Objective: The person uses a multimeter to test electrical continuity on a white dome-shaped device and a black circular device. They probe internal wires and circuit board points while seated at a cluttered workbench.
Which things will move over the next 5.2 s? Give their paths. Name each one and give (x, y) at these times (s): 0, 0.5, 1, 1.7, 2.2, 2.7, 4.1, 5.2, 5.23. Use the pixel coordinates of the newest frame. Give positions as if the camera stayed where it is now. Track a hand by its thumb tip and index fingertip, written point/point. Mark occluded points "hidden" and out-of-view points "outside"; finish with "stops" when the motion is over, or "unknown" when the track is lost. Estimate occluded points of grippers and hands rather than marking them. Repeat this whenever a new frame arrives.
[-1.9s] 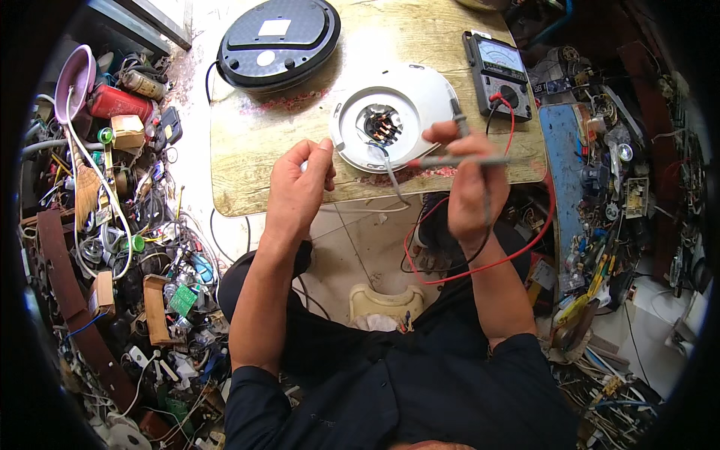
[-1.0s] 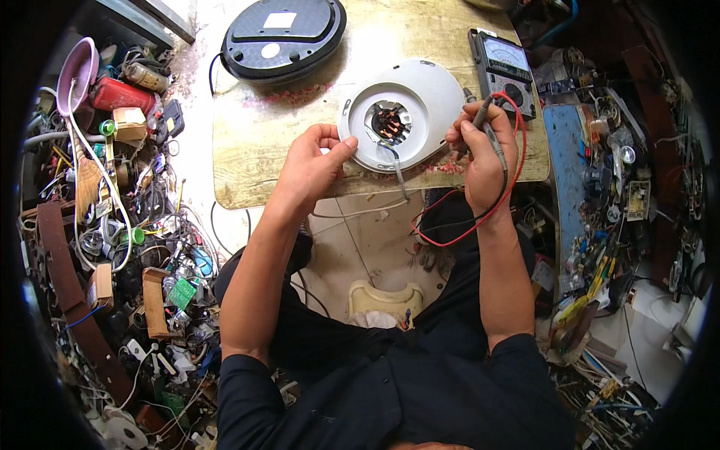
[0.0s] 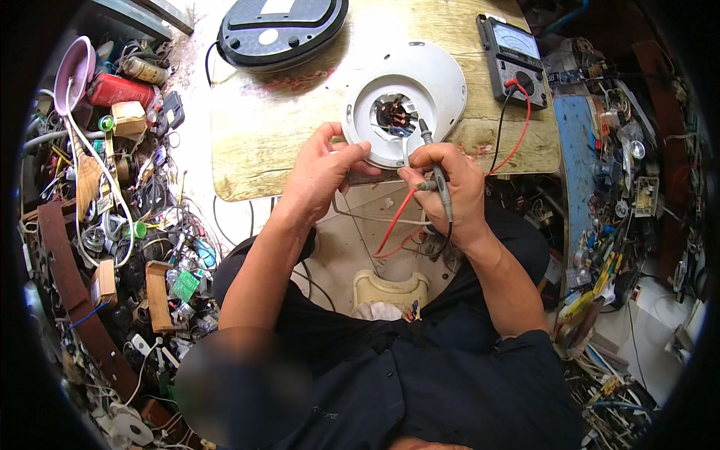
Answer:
white dome-shaped kettle base: (404, 105) (411, 106) (411, 107) (408, 111) (405, 111) (354, 83) (393, 110) (401, 103) (403, 107)
grey probe with black lead: (436, 170) (439, 171) (424, 161) (471, 147) (484, 137) (478, 136) (468, 146) (439, 142) (439, 144)
grey probe with red lead: (429, 184) (424, 160) (406, 152) (462, 153) (477, 149) (472, 147) (453, 151) (424, 153) (424, 155)
left hand: (367, 144)/(361, 134) (387, 165)/(381, 146) (392, 166)/(389, 153) (384, 158)/(382, 145) (376, 157)/(370, 142) (334, 149)/(322, 108) (368, 174)/(382, 150) (367, 162)/(375, 140) (368, 161)/(375, 139)
right hand: (408, 171)/(422, 161) (399, 161)/(417, 151) (397, 151)/(410, 140) (432, 137)/(448, 122) (445, 129)/(460, 110) (442, 129)/(455, 111) (438, 144)/(450, 122) (422, 149)/(426, 128) (422, 150)/(426, 128)

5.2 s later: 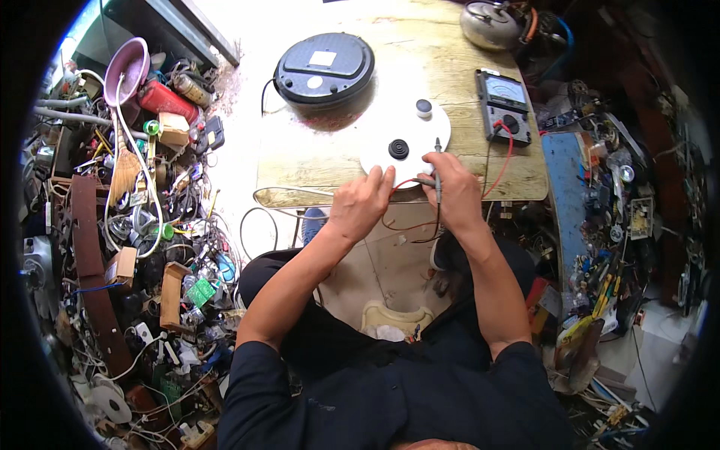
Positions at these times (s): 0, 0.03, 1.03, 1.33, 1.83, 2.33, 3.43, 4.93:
white dome-shaped kettle base: (405, 137) (407, 141) (412, 21) outside outside (396, 8) (379, 16) (379, 16)
black circular device body: (324, 81) (324, 81) (324, 81) (324, 81) (324, 81) (324, 81) (324, 81) (356, 147)
black round cover with labels: (323, 65) (323, 65) (323, 65) (323, 65) (323, 65) (323, 65) (323, 65) (357, 138)
grey probe with black lead: (438, 172) (438, 174) (530, 163) (522, 159) (502, 153) (477, 156) (458, 144) (438, 139)
grey probe with red lead: (426, 181) (426, 183) (519, 145) (520, 164) (501, 166) (475, 169) (445, 154) (433, 165)
left hand: (383, 189)/(389, 171) (383, 188)/(389, 171) (371, 11)/(368, 19) outside (362, 10)/(364, 14) (404, 27)/(410, 35) (303, 118)/(299, 122) (308, 150)/(290, 151)
right hand: (425, 179)/(428, 161) (425, 179)/(427, 161) (514, 143)/(519, 136) (507, 144)/(509, 141) (481, 147)/(484, 139) (450, 156)/(455, 144) (456, 154)/(453, 134) (454, 152)/(440, 127)

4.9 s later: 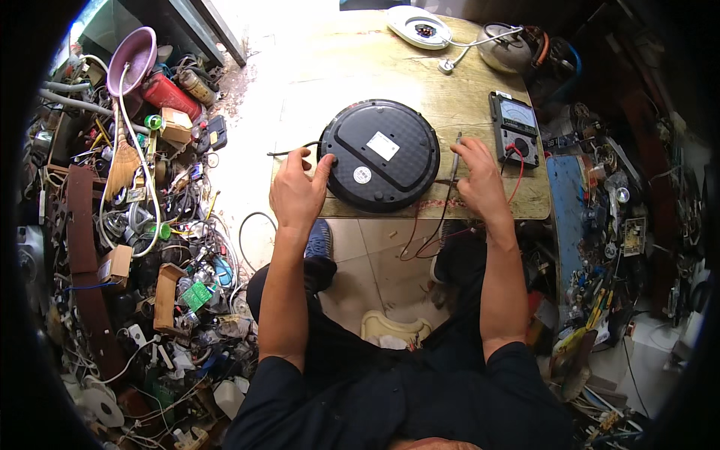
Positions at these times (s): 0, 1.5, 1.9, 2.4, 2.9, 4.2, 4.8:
black round cover with labels: (380, 151) (377, 136) (305, 76) (305, 91) (329, 94) stops
left hand: (330, 158)/(309, 156) (326, 151)/(314, 128) (259, 117)/(261, 110) (284, 111)/(282, 108) (290, 122)/(283, 136) (328, 141)/(337, 135) (322, 142)/(324, 132)
right hand: (469, 171)/(458, 146) (439, 144)/(437, 133) (441, 154)/(440, 143) (431, 172)/(437, 160) (431, 174)/(433, 163) (434, 180)/(439, 174) (451, 179)/(453, 160)

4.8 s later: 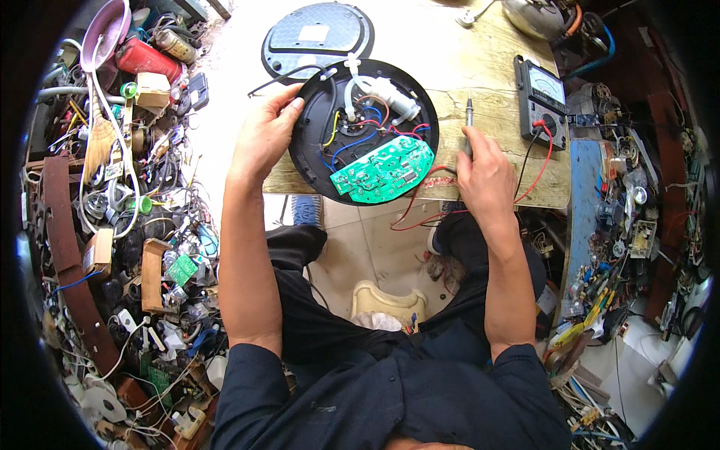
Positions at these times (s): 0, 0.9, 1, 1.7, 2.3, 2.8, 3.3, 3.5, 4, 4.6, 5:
grey probe with black lead: (468, 125) (474, 162) (467, 178) (527, 220) hidden hidden hidden hidden hidden hidden (455, 241)
grey probe with red lead: hidden hidden hidden hidden hidden hidden hidden hidden hidden (448, 259) (436, 232)
left hand: (306, 101)/(310, 88) (308, 102)/(299, 89) (308, 102)/(298, 85) (466, 301)/(466, 270) (403, 310)/(407, 292) (417, 288)/(419, 276) (420, 279)/(423, 266) (420, 272)/(421, 263) (418, 244)/(413, 242) (457, 268)/(462, 257) (446, 224)/(453, 203)
right hand: (465, 152)/(469, 129) (461, 188)/(457, 173) (458, 194)/(456, 186) (519, 259)/(532, 210) (412, 244)/(418, 240) (396, 215)/(392, 210) (401, 218)/(398, 215) (396, 230)/(393, 228) (414, 278)/(401, 275) (476, 324)/(497, 285) (441, 273)/(442, 223)

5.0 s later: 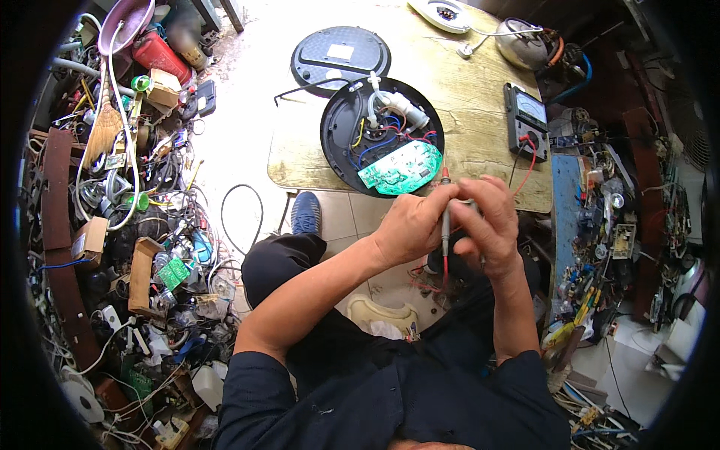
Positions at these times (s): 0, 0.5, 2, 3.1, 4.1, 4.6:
green circuit board: (402, 168) (402, 168) (377, 121) (376, 121) (378, 121) (385, 127)
grey probe with black lead: (472, 206) (489, 169) (477, 160) (464, 171) (455, 172) (461, 151)
grey probe with red lead: (446, 219) (485, 162) (474, 157) (460, 167) (449, 168) (455, 149)
left hand: (454, 213)/(459, 194) (447, 208)/(454, 174) (344, 104)/(356, 108) (343, 110)/(352, 110) (350, 113)/(353, 109) (362, 126)/(359, 114)
right hand: (457, 243)/(456, 202) (506, 160)/(498, 148) (453, 148)/(446, 149) (443, 164)/(442, 165) (438, 169)/(443, 156) (446, 156)/(454, 134)

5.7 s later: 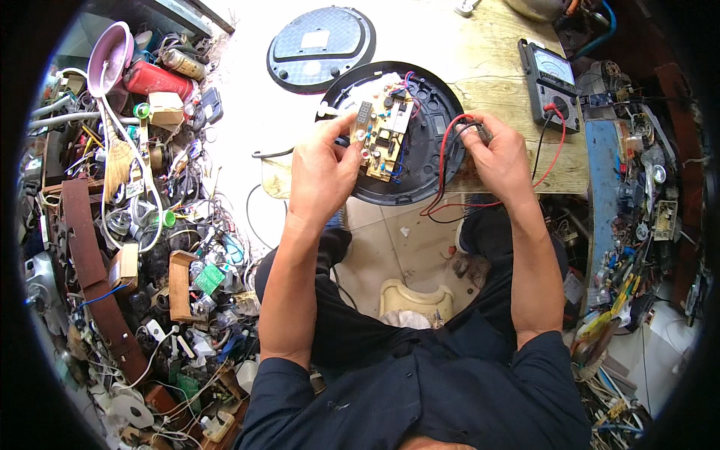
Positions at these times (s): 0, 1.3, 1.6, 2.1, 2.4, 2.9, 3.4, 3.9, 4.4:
green circuit board: (385, 128) (381, 127) (381, 126) (414, 114) (429, 123) (433, 119) (434, 122) stops
grey probe with black lead: (484, 133) (471, 142) (476, 139) (478, 143) (480, 148) (491, 146) stops
grey probe with red lead: (475, 127) (463, 140) (467, 136) (467, 137) (468, 142) (479, 141) (480, 145) (479, 146) hidden
left hand: (355, 146)/(354, 117) (361, 143)/(356, 116) (365, 138)/(365, 122) (415, 157)/(407, 126) (438, 178)/(428, 144) (439, 187)/(434, 151) (432, 190)/(434, 164) (429, 191)/(432, 167) (428, 193)/(433, 173)
right hand: (463, 129)/(466, 122) (447, 143)/(450, 127) (447, 139)/(443, 137) (448, 142)/(438, 139) (452, 149)/(444, 145) (464, 145)/(456, 132) (464, 147)/(459, 133) (462, 149)/(460, 135) (467, 143)/(458, 136)

